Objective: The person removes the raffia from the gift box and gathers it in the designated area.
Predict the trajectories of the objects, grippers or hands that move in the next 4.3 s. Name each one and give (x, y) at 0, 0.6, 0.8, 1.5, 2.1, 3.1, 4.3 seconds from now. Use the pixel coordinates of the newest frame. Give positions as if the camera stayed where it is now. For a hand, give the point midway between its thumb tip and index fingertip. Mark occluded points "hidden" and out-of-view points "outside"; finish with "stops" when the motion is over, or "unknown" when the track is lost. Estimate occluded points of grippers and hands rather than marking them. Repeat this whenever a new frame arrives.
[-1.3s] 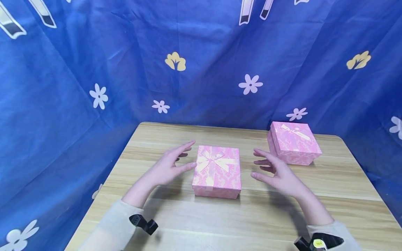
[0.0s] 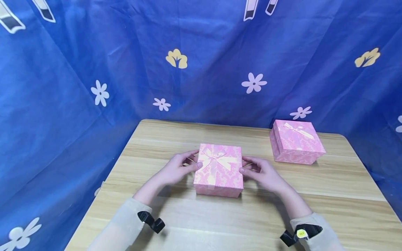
pink gift box lid with ribbon bow: (219, 165) (219, 166) (219, 166) (219, 164) (219, 162) (226, 146) (225, 144)
left hand: (190, 157) (191, 158) (191, 158) (191, 156) (190, 155) (190, 139) (192, 144)
right hand: (231, 164) (230, 165) (230, 165) (229, 164) (230, 163) (242, 147) (237, 151)

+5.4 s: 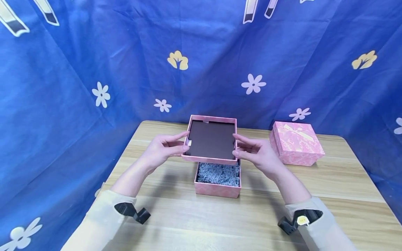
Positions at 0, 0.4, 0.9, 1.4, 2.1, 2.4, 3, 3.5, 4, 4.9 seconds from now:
pink gift box lid with ribbon bow: (211, 139) (201, 142) (185, 141) (172, 146) (161, 153) (158, 153) (155, 158) (154, 163) (157, 164) (161, 163)
left hand: (178, 141) (166, 141) (152, 142) (140, 146) (128, 151) (126, 154) (123, 161) (123, 164) (124, 163) (121, 155)
right hand: (224, 145) (211, 145) (195, 147) (180, 149) (165, 155) (160, 156) (157, 162) (156, 167) (158, 169) (156, 158)

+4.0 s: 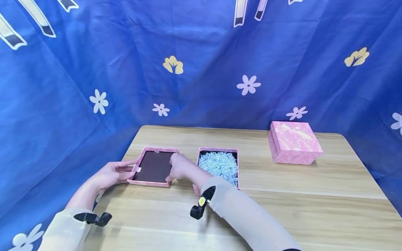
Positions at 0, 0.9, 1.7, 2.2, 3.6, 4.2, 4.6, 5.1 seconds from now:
clump of light blue raffia: (219, 166) (219, 166) (219, 166) (219, 166) (219, 166) (219, 166) (219, 166) (209, 166)
left hand: (124, 168) (121, 160) (144, 153) (161, 154) (192, 171) stops
right hand: (157, 173) (155, 161) (179, 148) (204, 144) (220, 155) (211, 159) (203, 163) (197, 170)

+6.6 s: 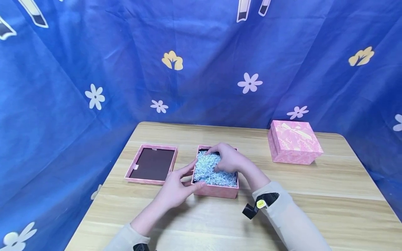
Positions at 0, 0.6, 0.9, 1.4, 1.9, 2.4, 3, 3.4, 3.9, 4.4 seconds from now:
clump of light blue raffia: (213, 169) (214, 166) (215, 165) (220, 161) (235, 159) (258, 162) (272, 172) (273, 179) (273, 184) (274, 186)
right hand: (200, 164) (202, 158) (201, 155) (207, 149) (224, 147) (248, 149) (262, 160) (262, 169) (263, 175) (263, 177)

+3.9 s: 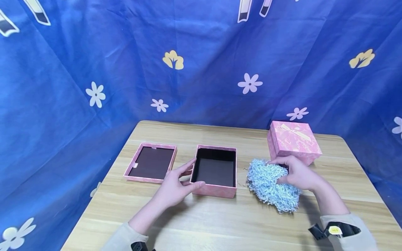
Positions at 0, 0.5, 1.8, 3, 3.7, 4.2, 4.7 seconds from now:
left hand: (190, 170) (190, 170) (189, 166) (232, 140) (268, 130) (271, 130) (269, 136)
right hand: (262, 175) (262, 178) (263, 173) (306, 149) (317, 140) (311, 141) (307, 141)

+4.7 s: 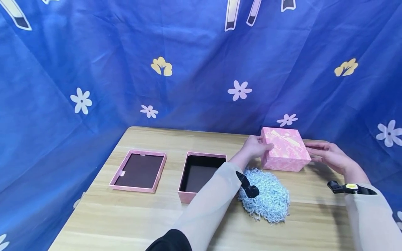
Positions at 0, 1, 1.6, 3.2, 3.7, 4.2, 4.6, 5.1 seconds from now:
pink gift box lid with ribbon bow: (286, 144) (285, 144) (286, 143) (292, 134) (295, 129) (291, 134) (290, 136) (284, 134)
left hand: (259, 142) (259, 143) (258, 142) (261, 132) (260, 123) (263, 128) (263, 129) (256, 127)
right hand: (296, 147) (293, 147) (293, 143) (303, 139) (304, 136) (304, 134) (302, 136) (295, 133)

